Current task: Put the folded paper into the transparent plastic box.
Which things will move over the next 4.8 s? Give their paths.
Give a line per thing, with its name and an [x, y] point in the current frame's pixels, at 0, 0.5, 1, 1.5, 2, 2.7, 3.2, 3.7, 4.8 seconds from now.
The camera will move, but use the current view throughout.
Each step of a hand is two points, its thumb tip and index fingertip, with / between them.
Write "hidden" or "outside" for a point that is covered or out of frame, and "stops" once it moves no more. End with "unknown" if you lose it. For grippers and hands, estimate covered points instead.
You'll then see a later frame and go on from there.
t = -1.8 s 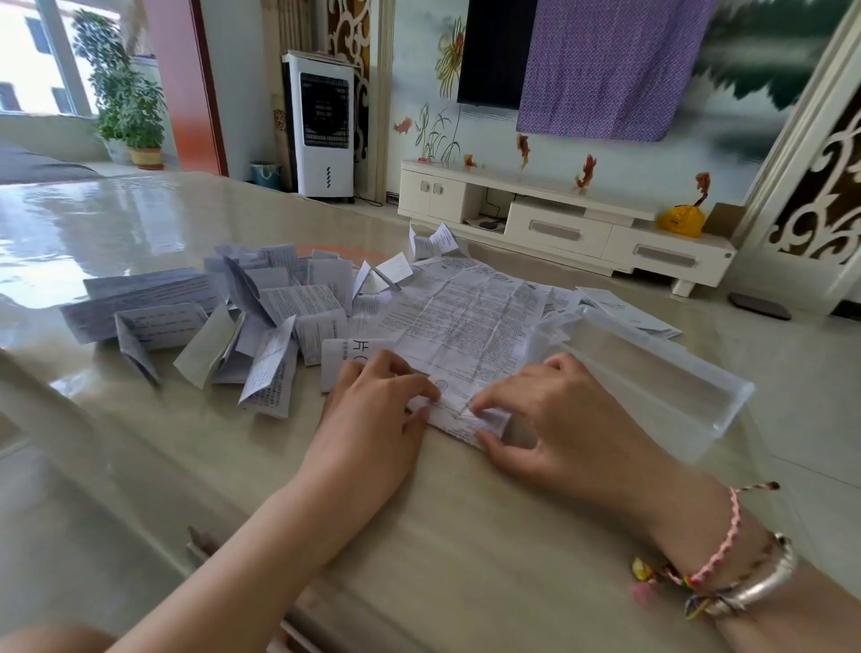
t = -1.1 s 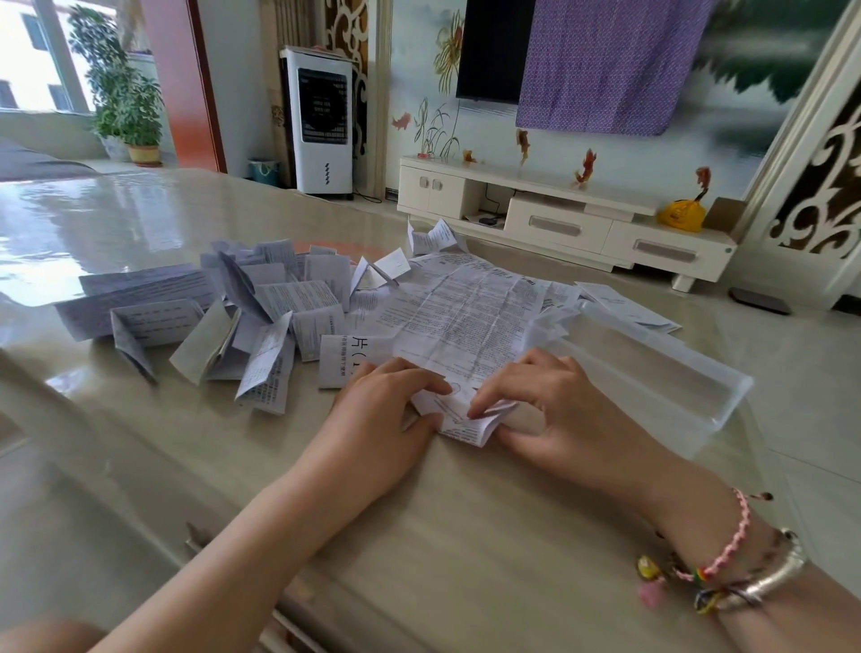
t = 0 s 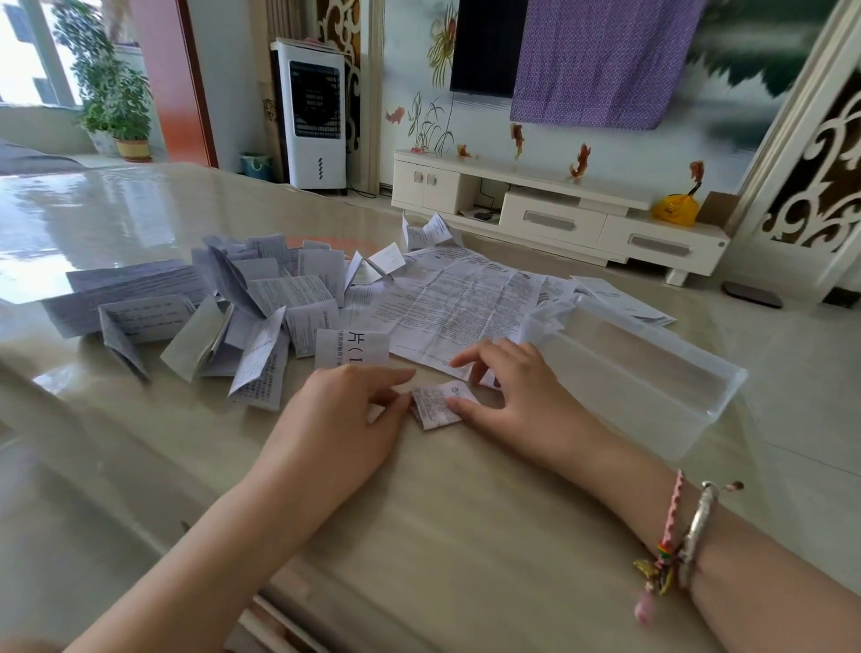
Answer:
small folded printed leaflet: [443, 404] [449, 401] [379, 363] [375, 361] [374, 355] hidden hidden [378, 352] [378, 352]
large leaflet with bold Chinese title: [455, 311] [455, 311] [455, 311] [456, 307] [467, 279] [445, 361] [462, 350] [460, 399] [453, 407]
left hand: [406, 391]/[419, 355] [447, 415]/[428, 412] [363, 361]/[368, 358] [344, 368]/[375, 359] [349, 365]/[371, 348] [351, 402]/[384, 374] [385, 382]/[390, 380] [385, 393]/[390, 364] [451, 468]/[437, 388]
right hand: [444, 398]/[447, 366] [459, 386]/[463, 357] [469, 379]/[481, 334] [503, 345]/[496, 349] [538, 310]/[539, 318] [528, 404]/[510, 364] [536, 338]/[524, 353] [516, 383]/[538, 347] [466, 455]/[452, 379]

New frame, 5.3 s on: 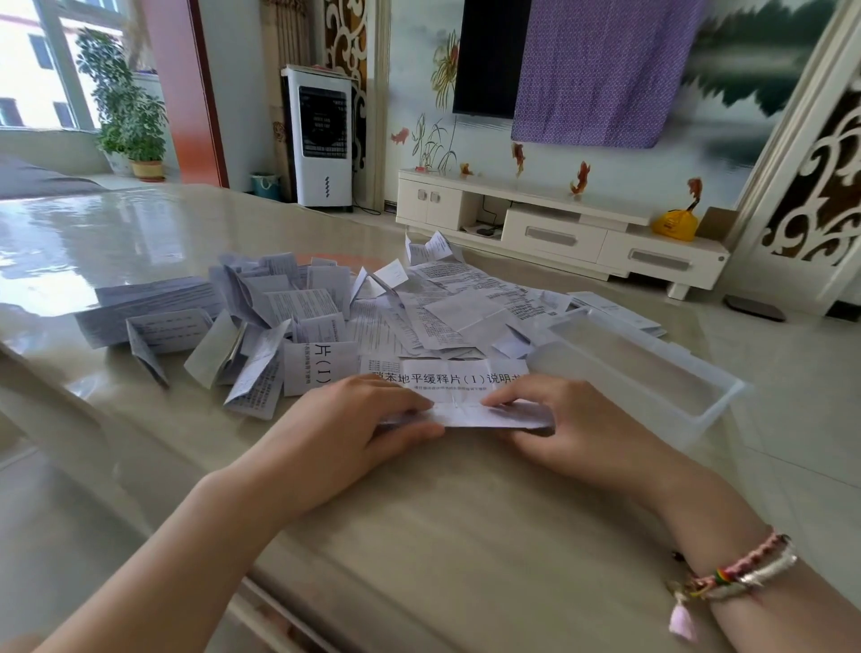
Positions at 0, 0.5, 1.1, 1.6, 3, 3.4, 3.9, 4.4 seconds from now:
large leaflet with bold Chinese title: [460, 400] [462, 393] [454, 397] [453, 405] [475, 388] [484, 405] [471, 421] [467, 424]
left hand: [443, 426]/[436, 403] [418, 383]/[378, 418] [394, 361]/[364, 390] [400, 374]/[377, 349] [438, 428]/[469, 426] [427, 433]/[454, 442] [455, 426]/[451, 402] [457, 439]/[456, 396]
right hand: [504, 428]/[480, 405] [513, 369]/[540, 410] [504, 343]/[524, 351] [506, 366]/[529, 341] [505, 360]/[516, 334] [485, 390]/[487, 361] [471, 398]/[470, 347] [486, 434]/[461, 376]

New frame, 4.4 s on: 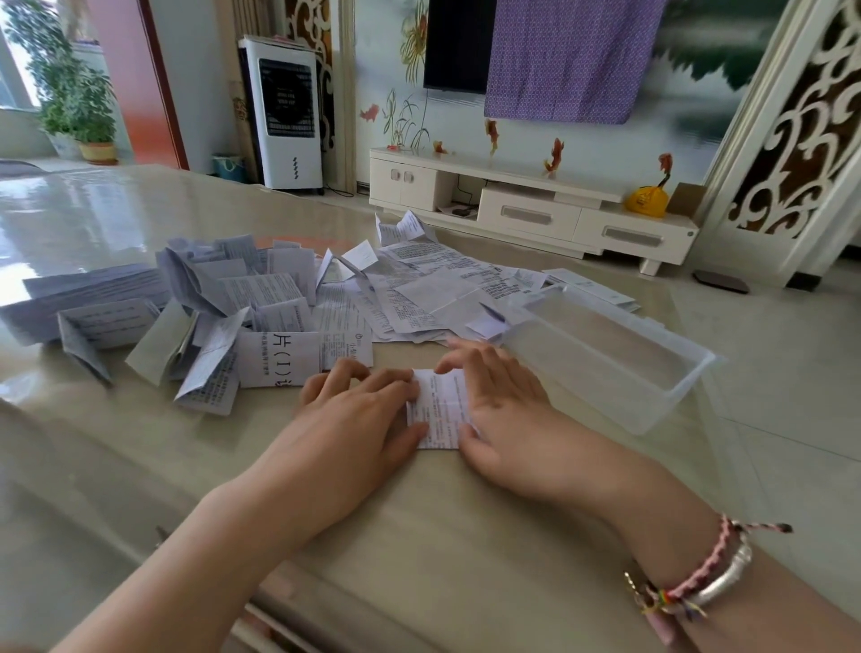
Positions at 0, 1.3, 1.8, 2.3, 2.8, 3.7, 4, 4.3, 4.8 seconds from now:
large leaflet with bold Chinese title: [440, 409] [427, 377] [437, 382] [455, 383] [318, 375] [342, 368] [362, 365] [341, 345] [341, 345]
small white slip with blank back: [437, 291] [437, 291] [437, 291] [437, 291] [437, 291] [413, 317] [434, 381] [468, 425] [464, 395]
left hand: [428, 426]/[429, 380] [422, 358]/[398, 363] [420, 360]/[417, 357] [472, 399]/[464, 345] [367, 386]/[359, 330] [356, 393]/[372, 342] [345, 393]/[385, 350] [409, 418]/[448, 383] [390, 403]/[421, 403]
right hand: [461, 418]/[433, 359] [446, 352]/[472, 369] [447, 369]/[469, 346] [491, 366]/[494, 364] [440, 341]/[435, 323] [458, 343]/[422, 329] [491, 369]/[468, 359] [481, 415]/[487, 400] [462, 397]/[463, 406]

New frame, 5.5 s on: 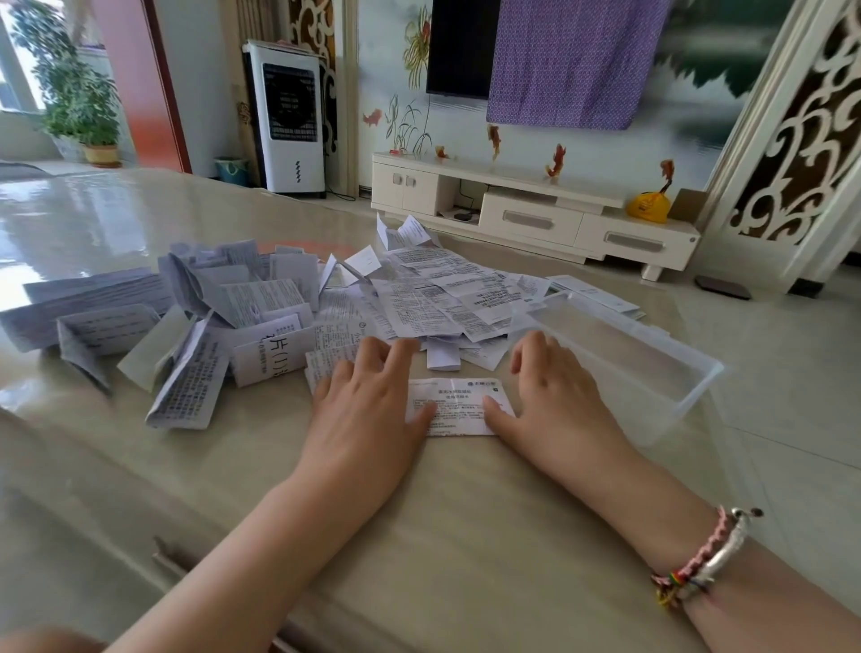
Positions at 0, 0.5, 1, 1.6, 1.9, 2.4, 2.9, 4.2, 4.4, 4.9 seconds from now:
small white slip with blank back: [455, 407] [458, 406] [462, 406] [462, 409] [457, 410] [457, 417] [433, 394] [349, 324] [340, 327] [335, 331]
printed leaflet with barcode: [459, 279] [459, 279] [459, 279] [459, 279] [459, 279] [459, 279] [459, 279] [423, 256] [400, 276] [408, 323]
left hand: [439, 391]/[419, 336] [458, 405]/[437, 375] [455, 404]/[444, 373] [453, 409]/[464, 382] [430, 403]/[439, 384] [445, 414]/[447, 394] [444, 414]/[425, 366] [369, 357]/[379, 318] [404, 378]/[394, 311] [400, 393]/[411, 349]
right hand: [478, 391]/[513, 369] [463, 407]/[458, 376] [464, 435]/[457, 377] [502, 405]/[481, 394] [473, 396]/[455, 384] [476, 405]/[458, 344] [478, 387]/[459, 365] [445, 275]/[446, 268] [488, 323]/[444, 295] [460, 392]/[439, 369]

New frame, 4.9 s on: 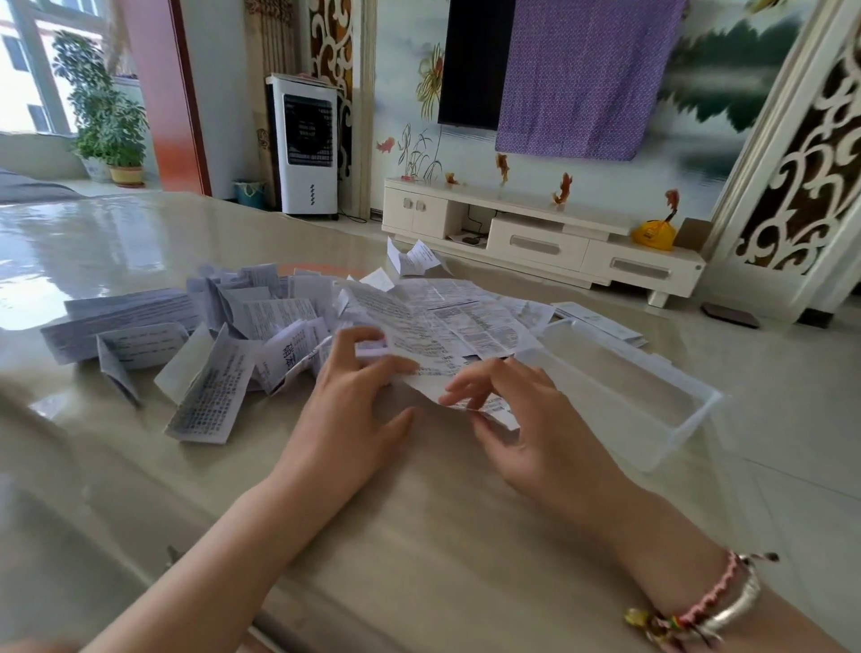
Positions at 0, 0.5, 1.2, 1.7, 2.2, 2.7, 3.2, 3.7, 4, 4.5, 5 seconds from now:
printed leaflet with barcode: [420, 347] [424, 354] [479, 394] [466, 430] [468, 437] [469, 436] [473, 436] [476, 424] [466, 428] [464, 436] [475, 438]
left hand: [410, 414]/[421, 371] [408, 391]/[392, 402] [426, 389]/[413, 376] [427, 427]/[421, 340] [457, 460]/[440, 403] [461, 486]/[442, 393] [470, 494]/[465, 438] [451, 399]/[444, 419] [446, 400]/[424, 368] [445, 406]/[437, 379] [444, 430]/[454, 400]
right hand: [467, 414]/[449, 391] [498, 420]/[491, 379] [523, 382]/[522, 403] [512, 416]/[535, 429] [500, 412]/[519, 366] [526, 451]/[513, 429] [484, 493]/[475, 434] [499, 389]/[507, 414] [489, 394]/[509, 406] [489, 401]/[505, 369] [521, 440]/[494, 408]

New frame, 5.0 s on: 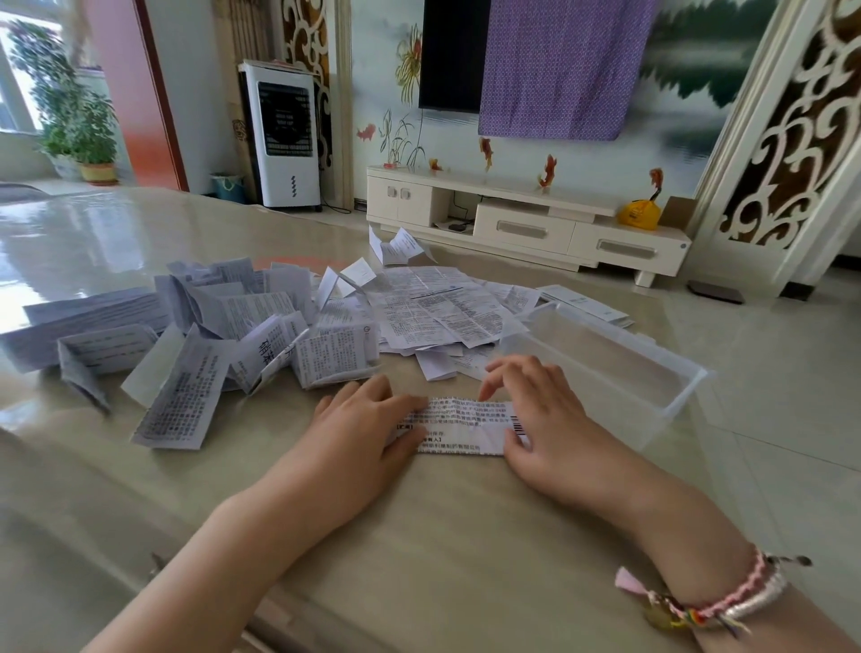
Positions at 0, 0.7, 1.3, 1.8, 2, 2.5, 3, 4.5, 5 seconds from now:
printed leaflet with barcode: [459, 427] [452, 428] [454, 388] [443, 392] [442, 402] [412, 366] [318, 370] [297, 366] [310, 369]
small creased printed slip: hidden hidden hidden hidden hidden hidden hidden [380, 293] [442, 408]
left hand: [428, 421]/[438, 390] [445, 446]/[442, 424] [420, 384]/[417, 396] [422, 348]/[450, 385] [431, 370]/[446, 393] [363, 344]/[377, 378] [294, 333]/[312, 314] [359, 382]/[374, 350] [419, 439]/[413, 430]
right hand: [506, 426]/[478, 396] [466, 449]/[455, 416] [477, 381]/[489, 389] [459, 385]/[459, 387] [458, 397]/[455, 391] [449, 364]/[441, 354] [332, 381]/[324, 373] [455, 315]/[424, 298] [459, 443]/[475, 393]

